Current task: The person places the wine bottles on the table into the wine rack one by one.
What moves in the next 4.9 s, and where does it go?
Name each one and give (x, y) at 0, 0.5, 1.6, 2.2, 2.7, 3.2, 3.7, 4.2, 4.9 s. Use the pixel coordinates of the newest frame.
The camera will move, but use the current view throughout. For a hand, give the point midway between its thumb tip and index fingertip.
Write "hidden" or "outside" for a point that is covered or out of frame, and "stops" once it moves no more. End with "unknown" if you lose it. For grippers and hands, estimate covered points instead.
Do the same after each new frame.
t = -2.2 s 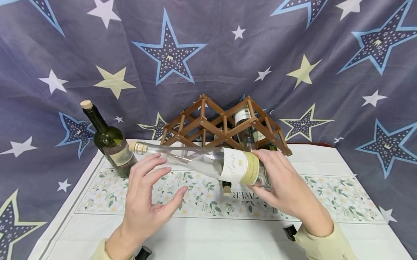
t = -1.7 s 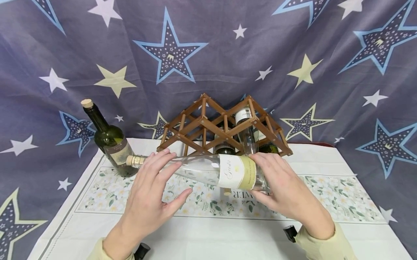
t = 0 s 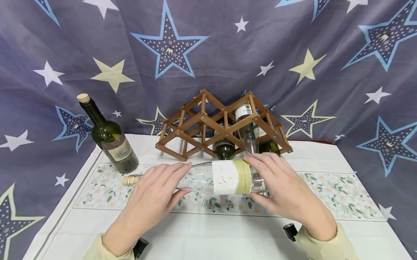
clear wine bottle with white and yellow label: (203, 178) (202, 176) (194, 177) (184, 173) (178, 171) (174, 167) (173, 166) (172, 165) (172, 162)
left hand: (186, 175) (185, 174) (169, 178) (160, 179) (155, 179) (151, 177) stops
right hand: (241, 175) (245, 171) (242, 167) (248, 165) (268, 164) (275, 165) (280, 166) (283, 166) (284, 166)

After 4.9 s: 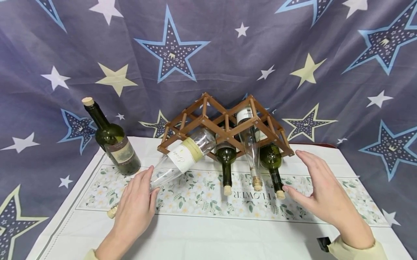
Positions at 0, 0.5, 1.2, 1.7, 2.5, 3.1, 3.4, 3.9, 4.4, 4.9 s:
clear wine bottle with white and yellow label: (173, 165) (177, 167) (188, 170) (192, 167) (197, 161) (200, 155) (201, 151) (201, 148) (202, 145) (203, 142)
left hand: (151, 176) (159, 182) (174, 191) (181, 185) (188, 176) (193, 169) (195, 165) (196, 158) (197, 154) (198, 150)

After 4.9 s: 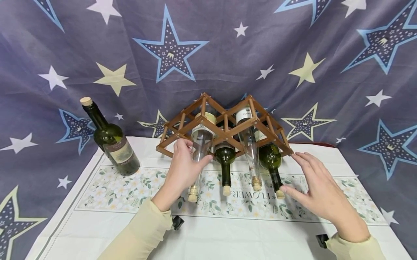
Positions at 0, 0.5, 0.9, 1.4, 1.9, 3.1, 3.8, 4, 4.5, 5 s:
left hand: (197, 150) (197, 146) (197, 145) (197, 145) (197, 143) (191, 145) (176, 145) (171, 145) (156, 143) (139, 142)

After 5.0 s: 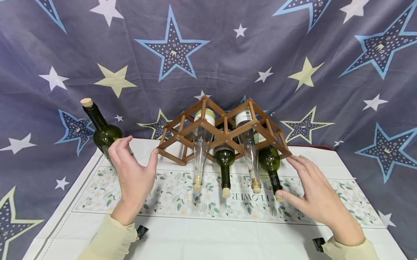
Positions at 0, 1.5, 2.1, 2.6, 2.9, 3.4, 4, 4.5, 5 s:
dark green wine bottle with brown and cream label: (111, 142) (111, 142) (112, 142) (111, 142) (112, 142) (110, 140) (110, 136) (111, 135) (112, 132)
left hand: (139, 143) (108, 140) (110, 142) (110, 143) (111, 143) (110, 140) (110, 137) (114, 136) (117, 133)

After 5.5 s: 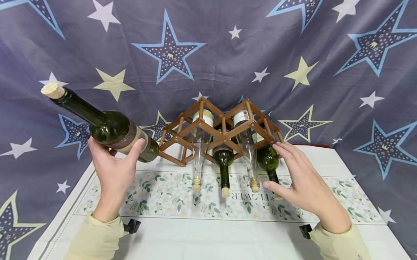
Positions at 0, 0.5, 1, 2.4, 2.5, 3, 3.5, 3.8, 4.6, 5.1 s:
dark green wine bottle with brown and cream label: (115, 131) (122, 130) (132, 131) (171, 140) (174, 141) (183, 147) (186, 149) (190, 148) (204, 141) (210, 138)
left hand: (122, 131) (128, 130) (141, 131) (183, 143) (186, 144) (195, 148) (198, 150) (201, 150) (189, 149) (183, 149)
right hand: (263, 164) (258, 163) (251, 162) (223, 163) (222, 163) (220, 160) (221, 159) (225, 158) (237, 153) (244, 150)

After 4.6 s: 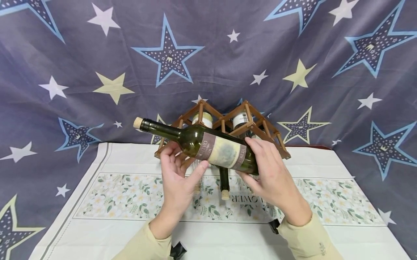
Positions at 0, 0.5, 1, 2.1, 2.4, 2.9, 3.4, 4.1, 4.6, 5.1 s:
dark green wine bottle with brown and cream label: (203, 144) (210, 141) (211, 141) (205, 152) (204, 155) (203, 160) (203, 161) (202, 160) (196, 161) (187, 162)
left hand: (188, 151) (182, 152) (176, 150) (188, 155) (189, 156) (192, 158) (193, 160) (191, 160) (185, 161) (175, 163)

